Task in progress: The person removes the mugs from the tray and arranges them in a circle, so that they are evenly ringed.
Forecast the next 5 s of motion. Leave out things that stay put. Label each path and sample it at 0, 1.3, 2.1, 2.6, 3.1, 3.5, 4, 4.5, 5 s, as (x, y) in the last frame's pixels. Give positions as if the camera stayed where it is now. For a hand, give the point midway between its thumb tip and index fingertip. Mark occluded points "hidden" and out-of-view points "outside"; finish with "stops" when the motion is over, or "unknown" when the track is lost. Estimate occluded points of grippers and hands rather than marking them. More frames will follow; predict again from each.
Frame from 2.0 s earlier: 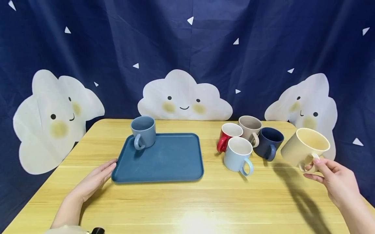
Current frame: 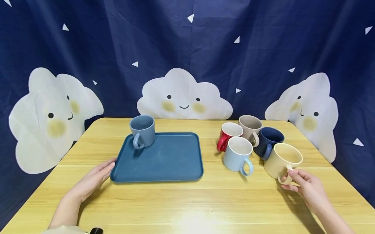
pale yellow mug: (283, 161) (289, 166) stops
gray-blue mug: (142, 131) (142, 131) (142, 131) (142, 131) (142, 131) (142, 131) (143, 131) (148, 133) (151, 131)
right hand: (287, 175) (294, 156) (218, 123) (173, 132) (143, 141) (133, 144) (134, 143) (148, 139) (154, 138)

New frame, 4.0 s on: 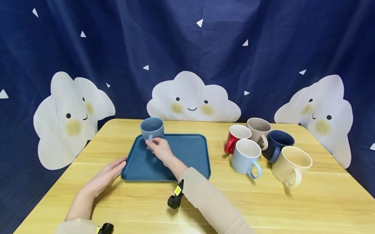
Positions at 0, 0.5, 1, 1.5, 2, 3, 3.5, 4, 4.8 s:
gray-blue mug: (152, 131) (157, 134) (160, 132) (174, 129) (196, 128) (269, 141) (284, 149) (282, 155) (276, 164)
right hand: (144, 143) (157, 140) (163, 139) (180, 138) (206, 140) (287, 162) (301, 170) (297, 175) (290, 183)

